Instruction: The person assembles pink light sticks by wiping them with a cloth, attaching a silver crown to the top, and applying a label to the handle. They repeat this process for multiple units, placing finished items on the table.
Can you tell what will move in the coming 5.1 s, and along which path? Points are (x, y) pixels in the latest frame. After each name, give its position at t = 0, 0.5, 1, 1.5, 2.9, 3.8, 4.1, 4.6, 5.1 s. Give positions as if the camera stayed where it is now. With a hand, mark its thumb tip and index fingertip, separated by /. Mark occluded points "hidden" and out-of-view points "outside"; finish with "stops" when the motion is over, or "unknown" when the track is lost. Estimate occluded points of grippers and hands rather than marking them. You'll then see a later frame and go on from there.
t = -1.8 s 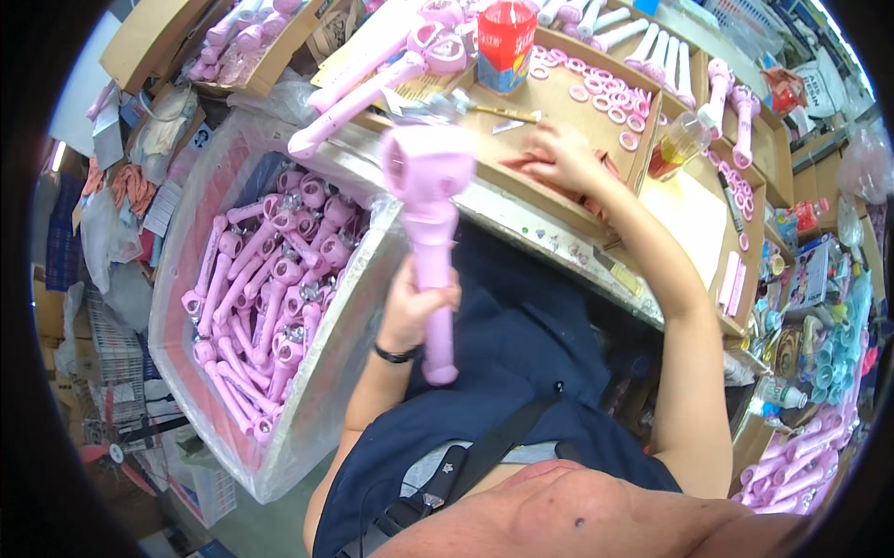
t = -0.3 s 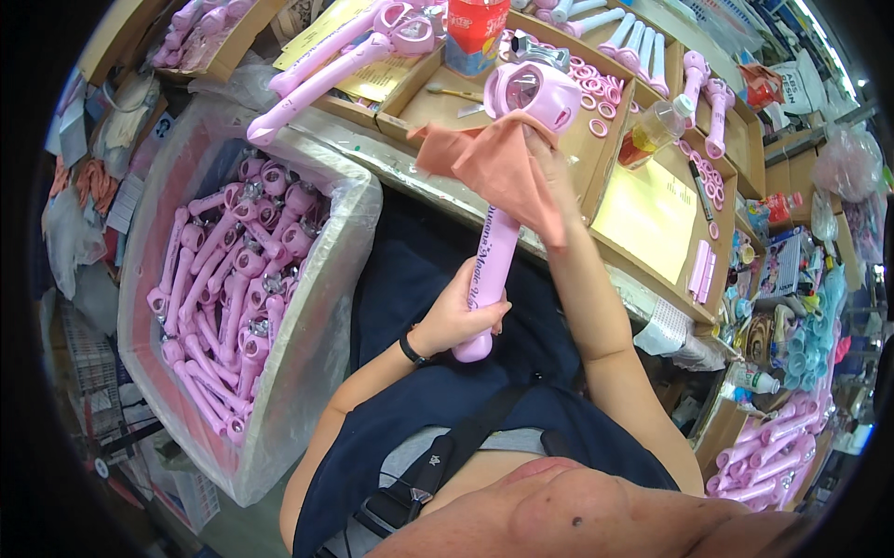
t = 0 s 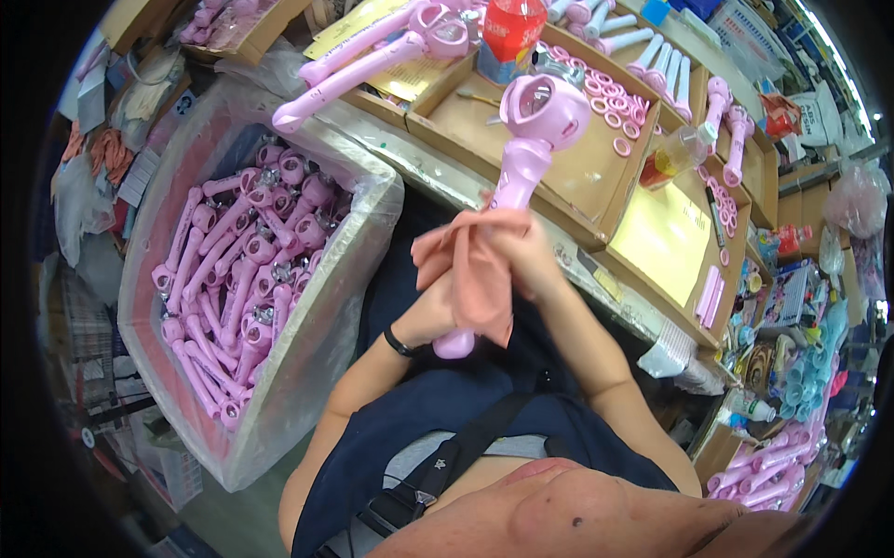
pink light stick with silver crown: (508, 199) (528, 184) (359, 224) (352, 225) (443, 278) (444, 260) (440, 262) (455, 262) (418, 223)
salmon-colored cloth: (472, 265) (442, 274) (485, 337) (479, 336) (505, 168) (511, 238) (501, 247) (519, 236) (469, 231)
left hand: (495, 311)/(495, 269) (391, 259)/(422, 249) (277, 214)/(321, 162) (260, 199)/(319, 150) (458, 280)/(424, 201) (462, 272)/(454, 204) (462, 265)/(450, 206) (480, 269)/(463, 203) (428, 194)/(411, 174)
right hand: (490, 217)/(472, 217) (454, 246)/(458, 220) (462, 298)/(466, 265) (470, 292)/(444, 321) (517, 186)/(467, 146) (515, 227)/(469, 228) (489, 246)/(455, 261) (545, 222)/(500, 212) (503, 204)/(489, 208)

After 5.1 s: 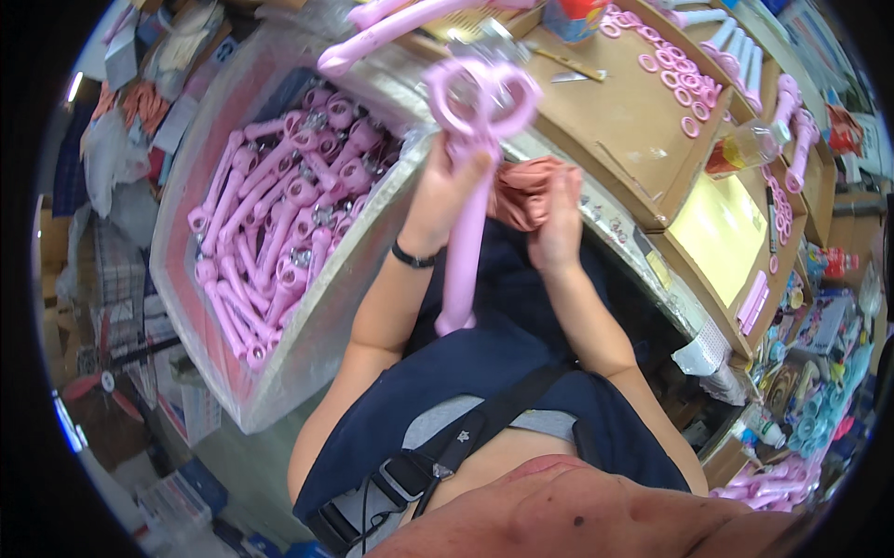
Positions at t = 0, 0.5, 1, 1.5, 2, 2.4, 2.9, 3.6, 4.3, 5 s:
pink light stick with silver crown: (472, 179) (377, 171) (385, 169) (380, 175) (426, 175) (468, 161) (474, 164) (491, 185) stops
salmon-colored cloth: (525, 193) (537, 256) (513, 297) (543, 263) (633, 123) stops
left hand: (485, 149)/(468, 126) (298, 120)/(333, 117) (296, 156)/(349, 111) (313, 155)/(364, 107) (375, 156)/(448, 157) (426, 149)/(470, 135) (423, 138)/(454, 117) (499, 180)/(497, 150) (449, 124)/(437, 93) (463, 119)/(416, 93)
right hand: (564, 168)/(549, 171) (536, 242)/(529, 226) (536, 250)/(501, 238) (538, 226)/(523, 223) (595, 129)/(622, 89) (480, 273)/(491, 229) (490, 264)/(511, 229) (489, 275)/(488, 254) (525, 290)/(509, 275) (507, 268)/(530, 217)

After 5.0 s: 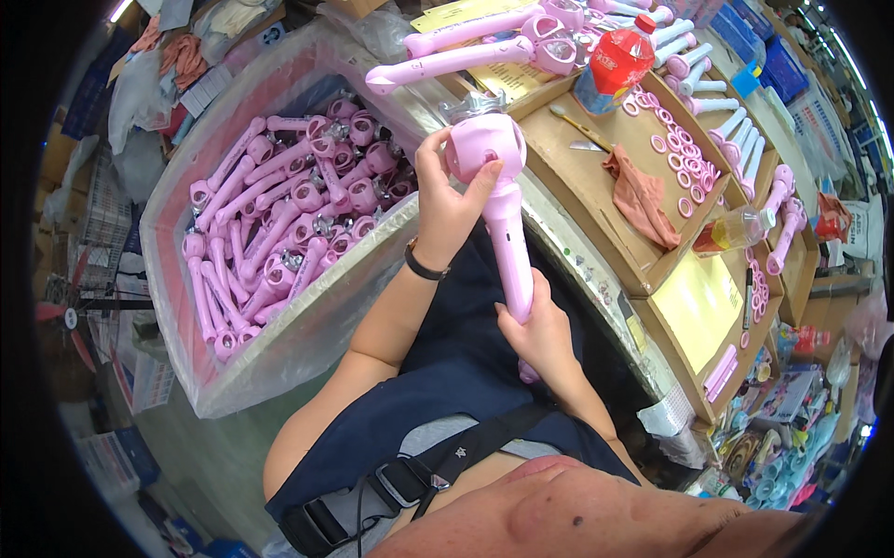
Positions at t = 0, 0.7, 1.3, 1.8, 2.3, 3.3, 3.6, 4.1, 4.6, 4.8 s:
pink light stick with silver crown: (506, 234) (511, 258) (513, 249) (529, 216) (492, 208) (501, 224) (502, 224) (482, 214) (538, 144) (535, 152)
small clear label with black text: hidden hidden hidden hidden hidden (575, 241) (574, 243) (557, 237) (548, 220) (534, 233)
left hand: (490, 166)/(453, 132) (434, 194)/(517, 183) (407, 200)/(464, 161) (421, 203)/(464, 164) (416, 203)/(451, 166) (435, 223)/(463, 186) (436, 224)/(463, 186) (416, 215)/(447, 160) (534, 186)/(520, 142) (536, 166)/(582, 210)
right hand: (499, 311)/(528, 268) (515, 328)/(515, 300) (715, 286)/(730, 275) (722, 292)/(726, 285) (770, 299)/(775, 294) (593, 248)/(594, 241) (591, 247)/(593, 240) (604, 250)/(649, 228) (517, 273)/(552, 251) (496, 307)/(514, 276)

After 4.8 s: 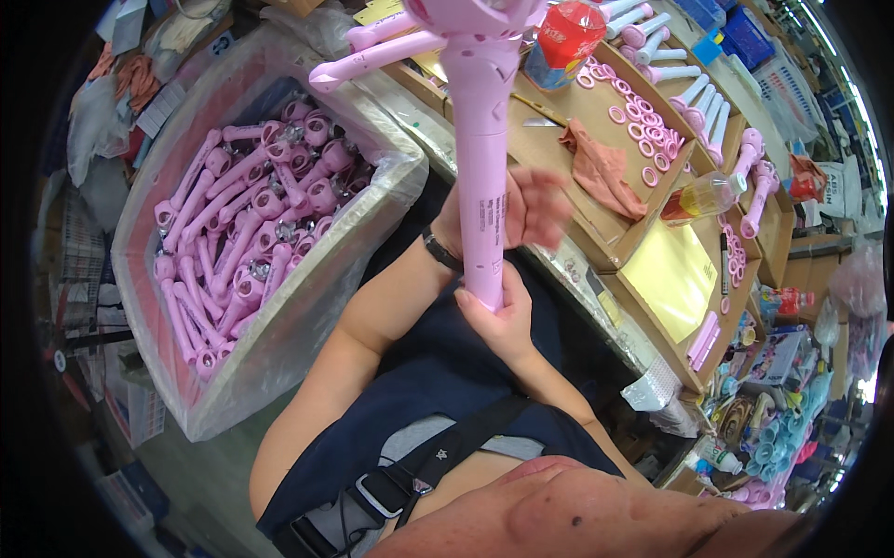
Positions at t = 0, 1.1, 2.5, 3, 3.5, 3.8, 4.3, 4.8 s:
pink light stick with silver crown: (481, 133) (776, 231) (773, 220) stops
pink light stick with silver crown: hidden hidden (329, 273) (272, 246) (442, 183) (519, 214) (539, 214) (461, 210)
salmon-colored cloth: (602, 170) (602, 170) (602, 170) (583, 146) (642, 153) (525, 123) (501, 207) (469, 282)
left hand: (481, 147)/(533, 188) (442, 421)/(513, 405) (313, 312)/(306, 299) (244, 286)/(259, 288) (415, 322)/(414, 255) (487, 312)/(497, 254) (491, 329)/(507, 288) (406, 199)/(445, 177)
right hand: (457, 296)/(474, 262) (769, 240)/(764, 245) (723, 232)/(721, 217) (580, 154)/(592, 141) (689, 119)/(681, 108) (552, 178)/(557, 140) (554, 165)/(535, 151) (459, 280)/(471, 243)

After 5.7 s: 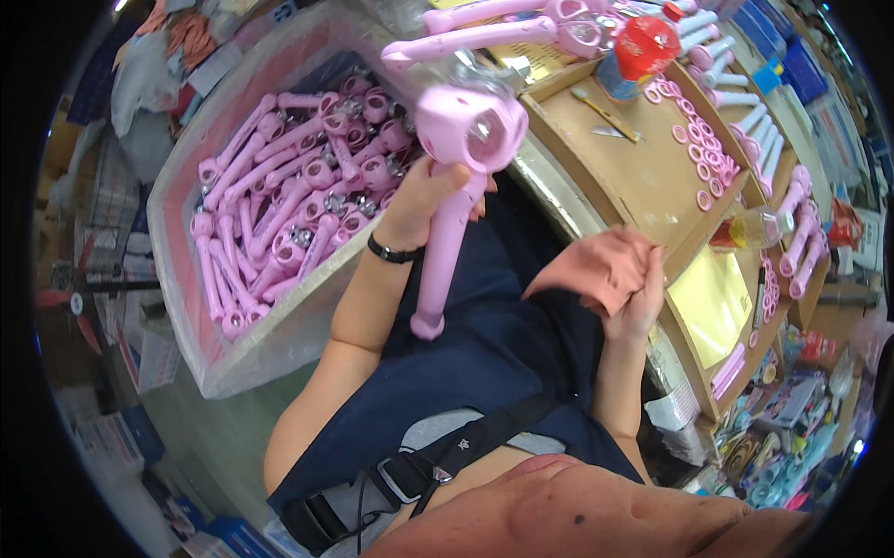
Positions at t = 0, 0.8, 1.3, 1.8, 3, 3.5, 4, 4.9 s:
pink light stick with silver crown: (457, 202) (520, 248) (525, 249) (525, 263) (527, 288) (523, 250) (512, 252) (527, 281)
salmon-colored cloth: (598, 269) (604, 171) (621, 182) (629, 198) (642, 238) (611, 240) (611, 229) (683, 213)
left hand: (461, 169)/(482, 158) (546, 269)/(537, 195) (541, 265)/(529, 204) (534, 287)/(548, 251) (538, 321)/(555, 229) (529, 200)/(556, 211) (509, 188)/(558, 225) (558, 202)/(608, 245)
right hand: (657, 249)/(621, 229) (600, 183)/(587, 164) (601, 181)/(600, 166) (630, 201)/(608, 172) (642, 246)/(606, 210) (558, 230)/(551, 233) (606, 215)/(608, 200) (627, 329)/(648, 317)

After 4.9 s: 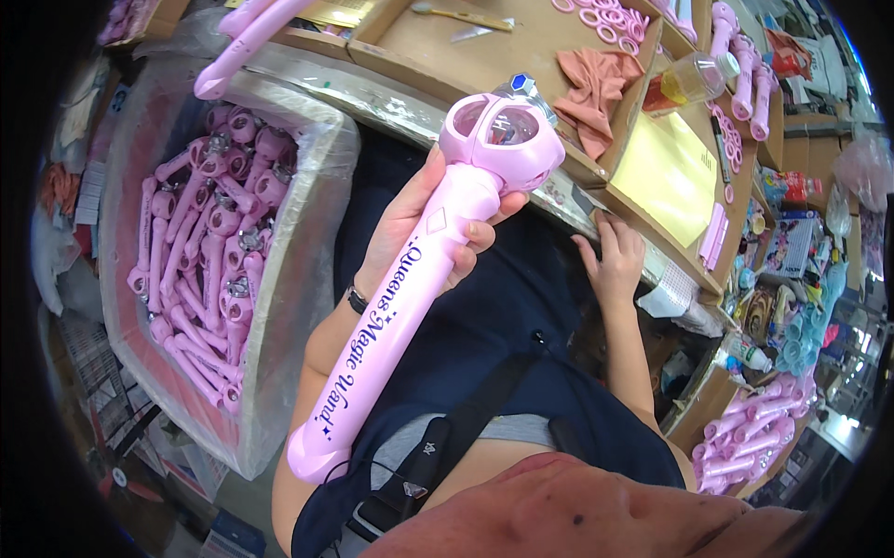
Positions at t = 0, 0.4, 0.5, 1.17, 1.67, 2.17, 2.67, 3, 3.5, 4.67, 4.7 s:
pink light stick with silver crown: (430, 254) (452, 266) (450, 264) (455, 265) (459, 265) (459, 265) (460, 265) (460, 266) (417, 253) (258, 252) (250, 247)
salmon-colored cloth: (594, 95) (594, 95) (594, 95) (594, 95) (594, 95) (594, 95) (594, 95) (594, 95) (594, 95) (597, 71) (594, 68)
small blade with yellow handle: (592, 209) (627, 200) (593, 184) (574, 175) (563, 162) (570, 163) (562, 160) (565, 164) (593, 207) hidden hidden
left hand: (426, 148)/(511, 169) (454, 163)/(519, 181) (455, 163)/(521, 181) unknown
right hand: (584, 235)/(602, 214) (618, 209)/(624, 202) (597, 196)/(607, 190) (569, 170)/(581, 165) (560, 171)/(577, 167) (564, 166)/(580, 164) (563, 169)/(579, 168) (563, 167)/(579, 162) (598, 217)/(606, 212) (644, 41)/(645, 20) (639, 39)/(644, 17)

